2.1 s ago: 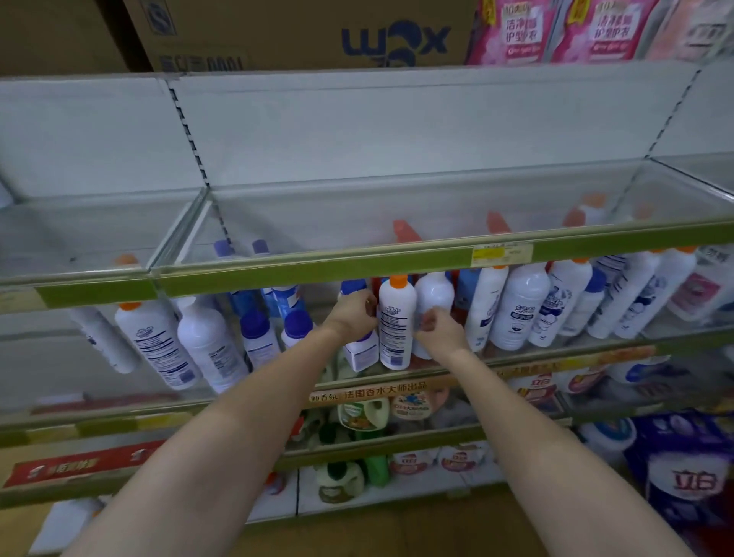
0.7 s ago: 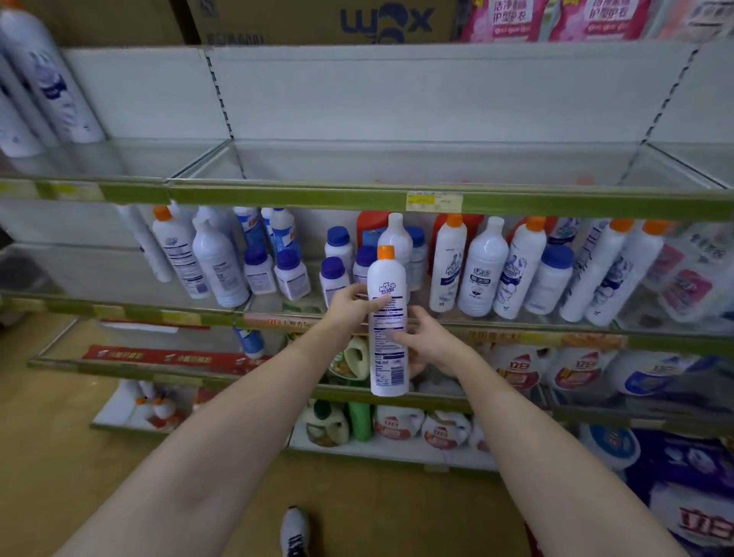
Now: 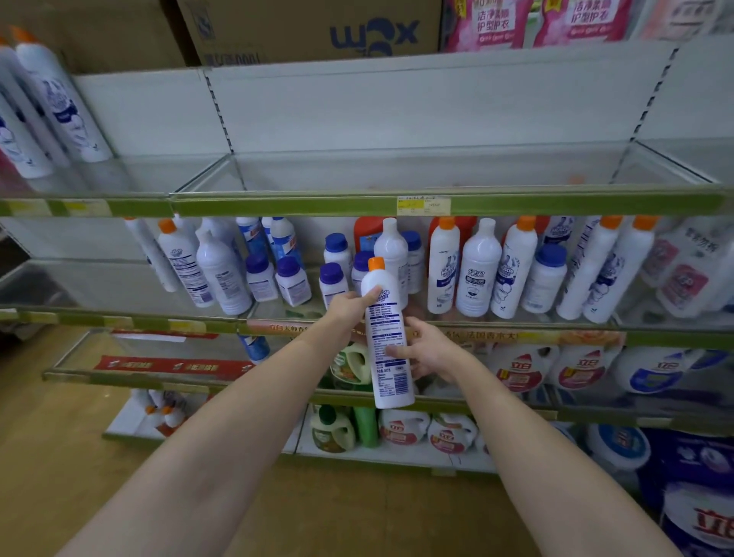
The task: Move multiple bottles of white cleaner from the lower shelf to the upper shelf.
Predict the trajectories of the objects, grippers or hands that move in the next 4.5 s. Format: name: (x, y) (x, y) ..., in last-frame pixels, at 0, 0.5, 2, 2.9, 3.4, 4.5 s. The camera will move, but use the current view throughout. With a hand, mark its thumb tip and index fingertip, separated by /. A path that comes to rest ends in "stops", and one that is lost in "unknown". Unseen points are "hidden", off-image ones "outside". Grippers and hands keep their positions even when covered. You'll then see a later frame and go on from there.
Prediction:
white cleaner bottle with orange cap: (387, 335) (390, 340) (364, 327) (216, 278) (59, 186) (33, 108)
left hand: (382, 289)/(374, 303) (382, 291)/(370, 306) (357, 272)/(369, 290) (187, 228)/(210, 242) (22, 146)/(42, 147) (21, 74)/outside
right hand: (381, 354)/(389, 325) (386, 356)/(388, 329) (351, 347)/(357, 335) (201, 300)/(223, 283) (52, 220)/(88, 211) (38, 139)/(64, 130)

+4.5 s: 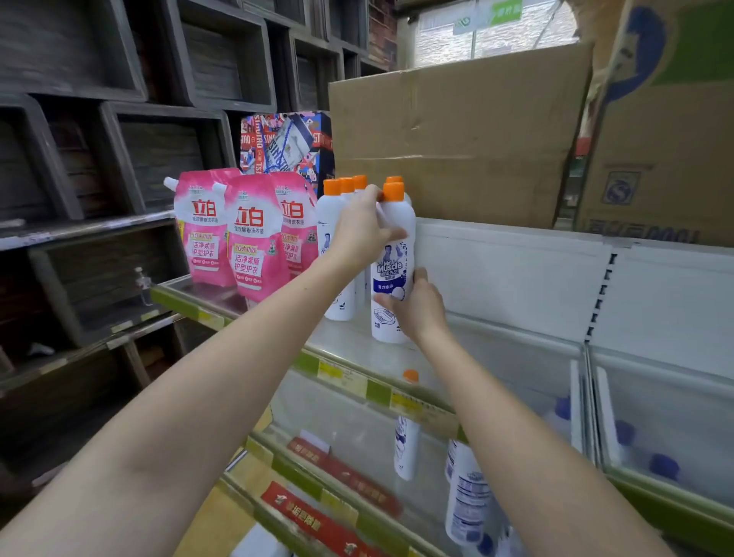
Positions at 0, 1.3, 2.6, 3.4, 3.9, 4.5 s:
white cleaner bottle with orange cap: (392, 264) (374, 252) hidden hidden hidden hidden
left hand: (407, 233)/(386, 201) (368, 227)/(379, 200) outside outside outside outside
right hand: (376, 294)/(404, 287) (390, 298)/(408, 295) outside outside outside outside

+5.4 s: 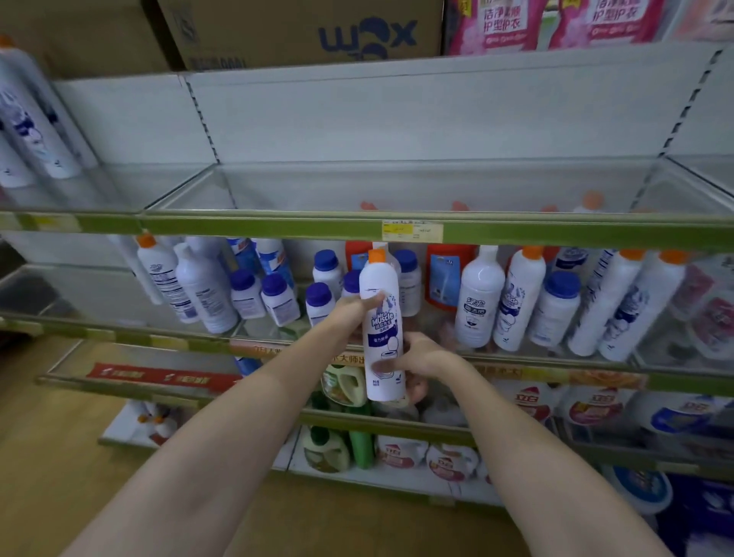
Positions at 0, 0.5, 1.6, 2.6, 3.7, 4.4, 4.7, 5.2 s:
white cleaner bottle with orange cap: (382, 327) (387, 343) (399, 351) (34, 248) outside outside (3, 113) outside
left hand: (386, 295)/(383, 304) (388, 301)/(383, 315) (393, 297)/(378, 302) (8, 177)/(17, 190) outside outside outside outside
right hand: (375, 371)/(383, 350) (375, 385)/(387, 366) (398, 381)/(393, 358) (46, 291)/(70, 251) outside/(4, 134) (21, 160)/(56, 135) (28, 161)/(63, 135) (8, 162)/(40, 131)

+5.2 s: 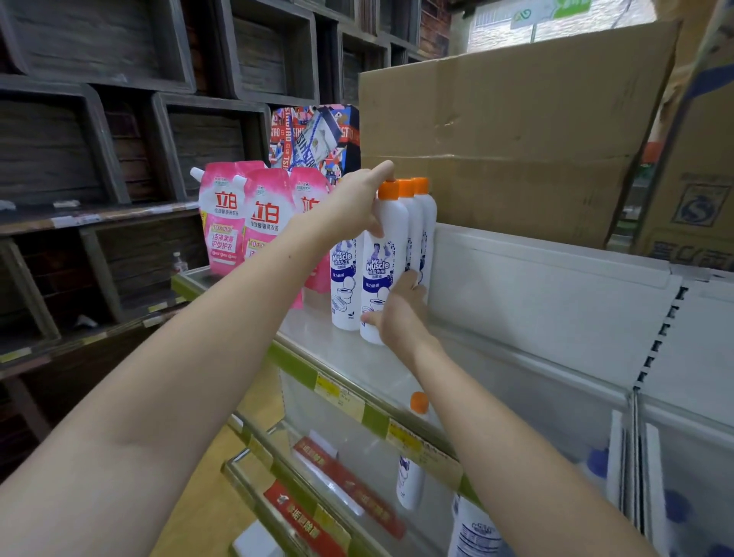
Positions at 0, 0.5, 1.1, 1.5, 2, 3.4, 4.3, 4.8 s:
left hand: (379, 237)/(388, 188) (373, 246)/(374, 188) (463, 396)/(465, 381) outside unknown
right hand: (363, 309)/(403, 279) (390, 327)/(412, 303) (497, 443)/(508, 438) outside unknown

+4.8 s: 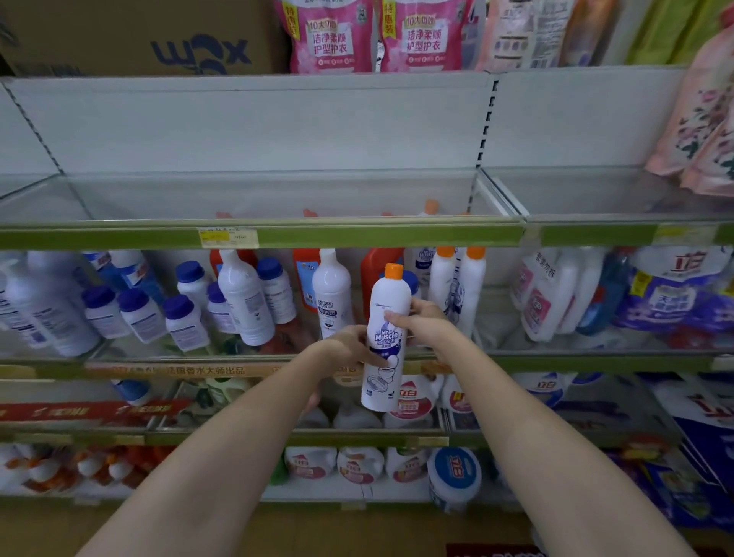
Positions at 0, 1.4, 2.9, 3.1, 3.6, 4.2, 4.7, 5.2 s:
white cleaner bottle with orange cap: (385, 339) (349, 354) outside outside outside outside outside outside
left hand: (386, 368)/(386, 344) (350, 378)/(347, 355) outside outside outside outside outside outside
right hand: (385, 317)/(391, 307) (343, 325)/(362, 325) outside outside outside outside outside outside

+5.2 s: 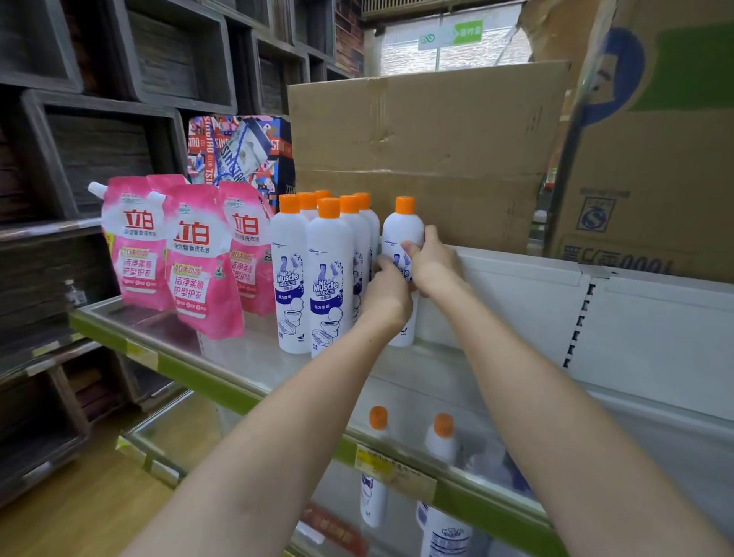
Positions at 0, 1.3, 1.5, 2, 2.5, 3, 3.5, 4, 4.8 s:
white cleaner bottle with orange cap: (447, 511) (447, 511) (447, 511) (447, 511) (447, 511) (447, 511) (444, 532) (436, 544) outside
left hand: (397, 281)/(386, 267) (453, 487)/(447, 493) outside outside outside outside/(411, 548) (441, 549)/(435, 523) outside/(424, 547) outside
right hand: (409, 239)/(419, 247) (542, 451)/(534, 447) outside outside outside outside outside/(453, 529) outside/(454, 545) outside

